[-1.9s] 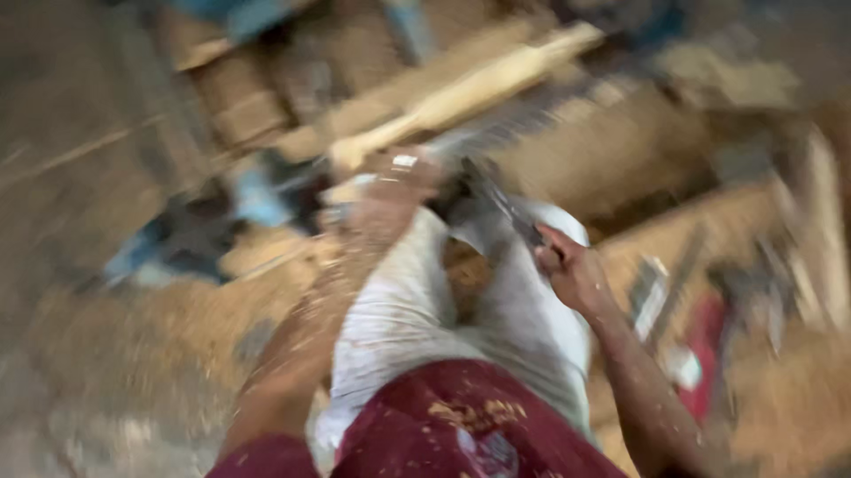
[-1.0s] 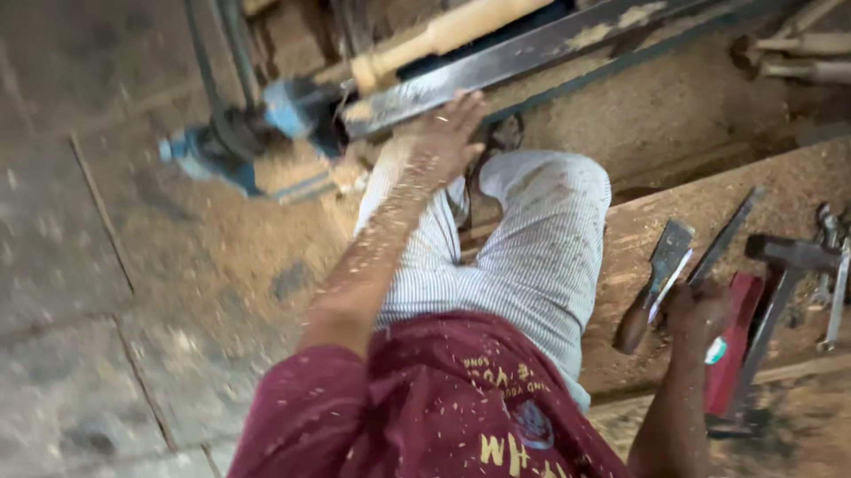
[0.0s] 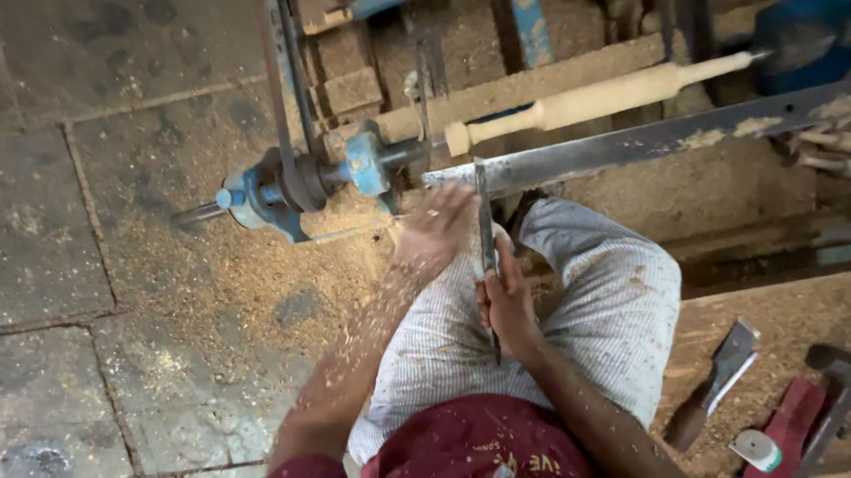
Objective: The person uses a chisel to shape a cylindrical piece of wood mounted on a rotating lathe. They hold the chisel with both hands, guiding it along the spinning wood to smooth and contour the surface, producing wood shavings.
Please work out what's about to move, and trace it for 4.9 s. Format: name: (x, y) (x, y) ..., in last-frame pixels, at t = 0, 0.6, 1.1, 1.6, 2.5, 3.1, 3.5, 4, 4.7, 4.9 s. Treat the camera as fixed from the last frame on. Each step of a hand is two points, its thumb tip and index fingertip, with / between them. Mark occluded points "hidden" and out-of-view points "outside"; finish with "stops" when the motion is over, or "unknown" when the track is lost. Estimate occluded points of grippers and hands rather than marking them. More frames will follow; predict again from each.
long flat steel chisel: (488, 262) (468, 220) (494, 214) (521, 200) (471, 224) (461, 223) (469, 228) (511, 220) (522, 217) (519, 216)
left hand: (465, 210)/(474, 194) (482, 193)/(483, 172) (476, 198)/(487, 171) (488, 175)/(503, 160) (477, 188)/(480, 175) (475, 194)/(482, 178) (472, 204)/(482, 182) (473, 202)/(490, 176) (483, 193)/(506, 167) (481, 195)/(503, 167)
right hand: (490, 274)/(499, 238) (474, 261)/(489, 227) (507, 257)/(512, 228) (540, 243)/(537, 216) (478, 262)/(488, 231) (466, 260)/(482, 233) (473, 258)/(487, 229) (519, 251)/(523, 225) (529, 238)/(526, 208) (527, 240)/(524, 209)

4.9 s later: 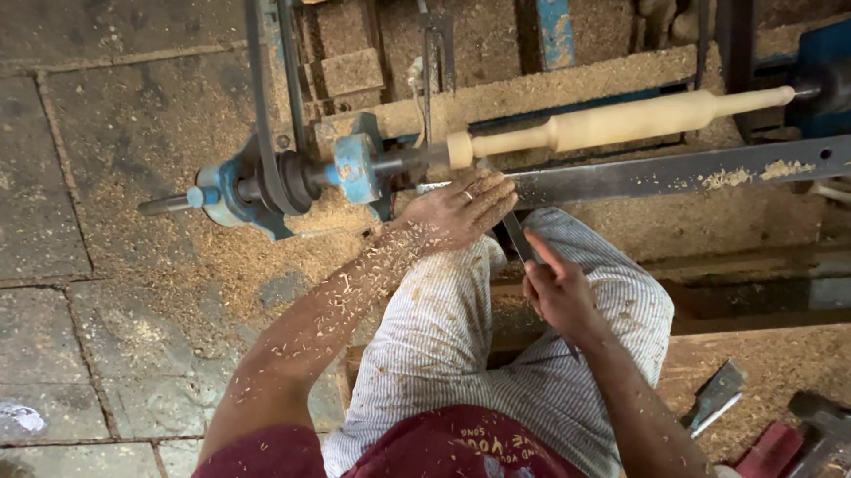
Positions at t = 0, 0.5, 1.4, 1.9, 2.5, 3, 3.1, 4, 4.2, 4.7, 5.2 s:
long flat steel chisel: (525, 255) (523, 262) (501, 265) (508, 258) (511, 258) (518, 258) (516, 257) (476, 266) (468, 266) (485, 266) (518, 252)
left hand: (486, 217)/(512, 192) (491, 232)/(505, 194) (495, 233)/(508, 197) (501, 239)/(516, 199) (500, 240)/(518, 198) (499, 247)/(515, 200) (512, 247)/(524, 199) (497, 242)/(505, 197) (495, 238)/(502, 200) (491, 243)/(503, 203) (488, 254)/(513, 204)
right hand: (529, 268)/(529, 234) (524, 272)/(524, 236) (491, 281)/(505, 251) (505, 266)/(514, 237) (512, 268)/(519, 239) (518, 263)/(521, 237) (509, 275)/(517, 250) (471, 265)/(461, 260) (463, 265)/(459, 247) (491, 270)/(492, 241) (521, 258)/(517, 232)

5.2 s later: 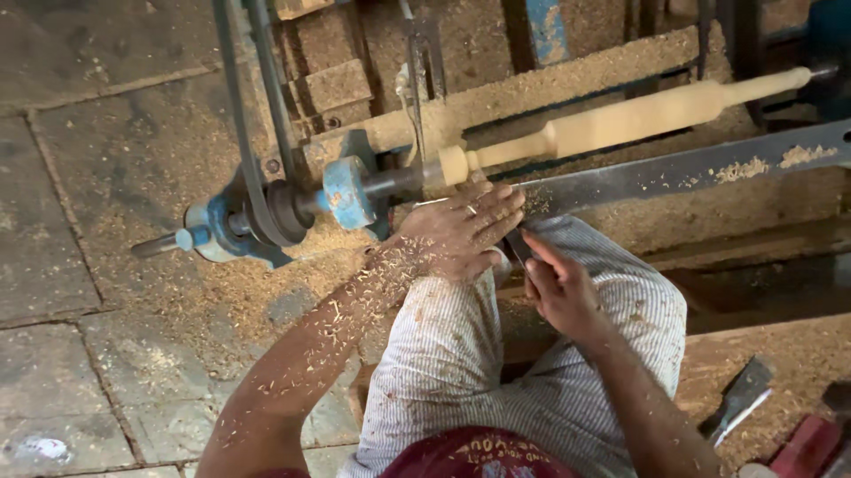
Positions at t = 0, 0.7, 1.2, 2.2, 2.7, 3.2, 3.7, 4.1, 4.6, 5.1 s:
long flat steel chisel: (528, 258) (529, 254) (497, 266) (472, 276) (500, 264) (524, 252) (577, 285) (502, 274) (501, 269) (504, 266)
left hand: (497, 261)/(520, 208) (497, 257)/(515, 210) (497, 258)/(504, 210) (493, 240)/(487, 206) (494, 247)/(496, 202) (507, 234)/(512, 206) (555, 331)/(562, 322) (479, 239)/(494, 221) (488, 226)/(495, 213) (486, 226)/(489, 212)
right hand: (532, 263)/(525, 235) (531, 263)/(523, 230) (497, 275)/(496, 244) (471, 272)/(473, 249) (502, 271)/(507, 238) (522, 270)/(521, 230) (548, 312)/(543, 294) (508, 304)/(504, 320) (508, 314)/(514, 279) (517, 307)/(517, 267)

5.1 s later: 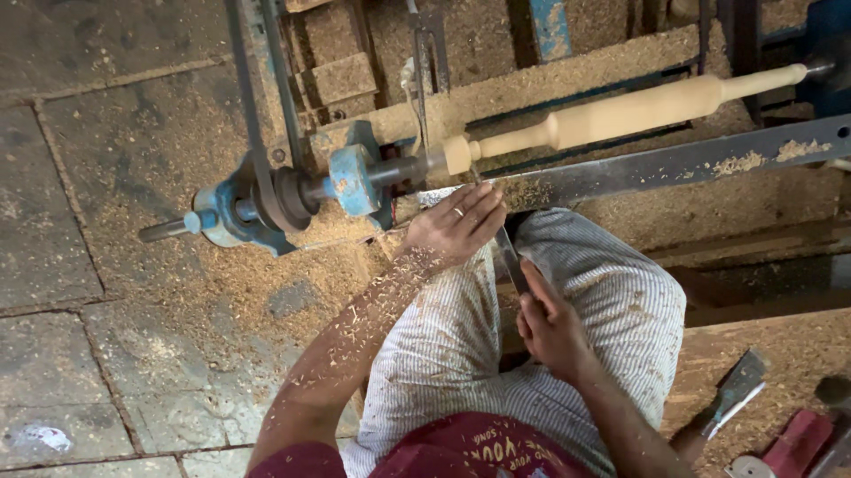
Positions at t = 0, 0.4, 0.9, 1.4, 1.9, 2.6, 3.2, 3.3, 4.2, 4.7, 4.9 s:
long flat steel chisel: (512, 259) (511, 259) (510, 260) (513, 257) (510, 262) (547, 242) (566, 211) (567, 210) (563, 223) (623, 235) (539, 248)
left hand: (495, 219)/(499, 205) (496, 213)/(496, 205) (497, 218)/(497, 204) (494, 214)/(498, 198) (494, 220)/(498, 202) (503, 213)/(512, 186) (492, 219)/(518, 182) (491, 220)/(519, 182) (493, 217)/(514, 184) (612, 268)/(607, 273) (555, 293)/(561, 309)
right hand: (524, 300)/(525, 261) (522, 302)/(521, 262) (519, 300)/(520, 261) (520, 296)/(523, 257) (517, 299)/(518, 262) (570, 275)/(559, 243) (595, 233)/(580, 209) (597, 231)/(581, 208) (592, 252)/(578, 223) (612, 308)/(652, 288) (544, 309)/(551, 280)

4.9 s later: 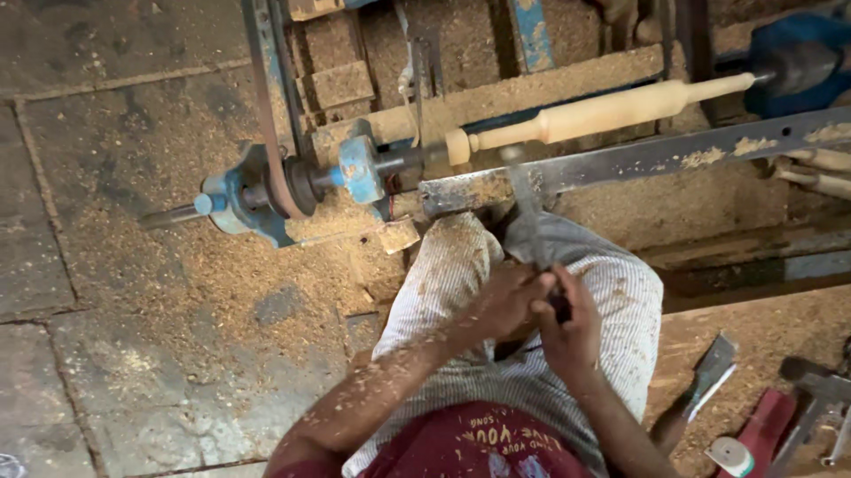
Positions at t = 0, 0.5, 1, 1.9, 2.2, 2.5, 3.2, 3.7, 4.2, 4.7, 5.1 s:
long flat steel chisel: (535, 242) (549, 248) (533, 246) (482, 275) (526, 260) (535, 255) (496, 268) (479, 270) (546, 246) (535, 247) (536, 249)
left hand: (553, 279)/(559, 296) (492, 228)/(526, 202) (518, 214)/(527, 191) (507, 234)/(509, 207) (511, 250)/(526, 212) (512, 247)/(526, 203) (505, 241)/(508, 205) (495, 239)/(488, 213) (511, 237)/(530, 196) (518, 228)/(521, 194) (513, 233)/(515, 198)
right hand: (541, 300)/(546, 273) (570, 274)/(562, 246) (551, 282)/(546, 249) (474, 303)/(486, 277) (541, 286)/(530, 277) (546, 277)/(539, 251) (497, 295)/(506, 265) (479, 293)/(488, 264) (552, 270)/(549, 238) (543, 274)/(541, 243) (546, 272)/(543, 241)

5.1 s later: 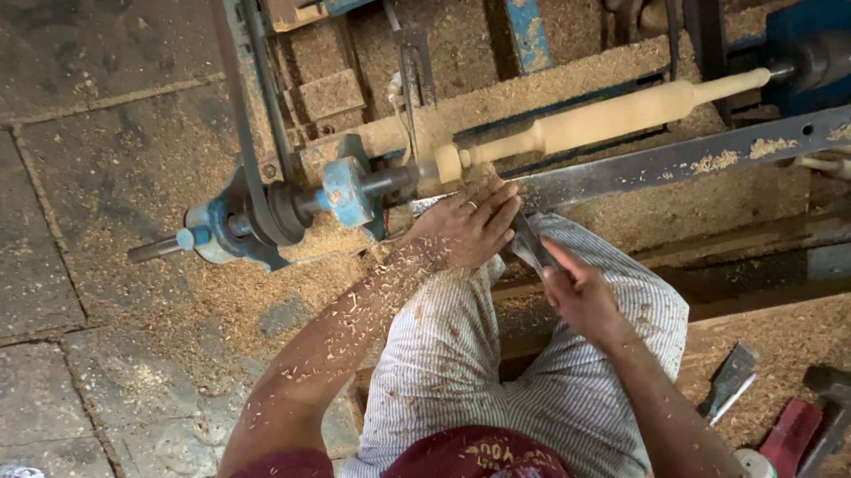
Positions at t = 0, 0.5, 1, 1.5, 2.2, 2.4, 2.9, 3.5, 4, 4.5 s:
long flat steel chisel: (536, 250) (543, 245) (538, 248) (535, 250) (536, 252) (540, 255) (539, 248) (532, 251) (530, 252) (548, 237)
left hand: (511, 233)/(512, 196) (498, 240)/(514, 208) (505, 239)/(514, 200) (513, 239)/(511, 200) (511, 242)/(508, 204) (512, 230)/(507, 201) (503, 236)/(522, 202) (508, 240)/(509, 200) (511, 238)/(506, 200) (511, 223)/(530, 187)
right hand: (547, 274)/(544, 240) (556, 269)/(552, 239) (550, 275)/(546, 240) (546, 276)/(542, 245) (544, 278)/(542, 244) (553, 287)/(550, 253) (549, 275)/(546, 246) (543, 279)/(541, 248) (538, 276)/(535, 245) (562, 264)/(559, 237)

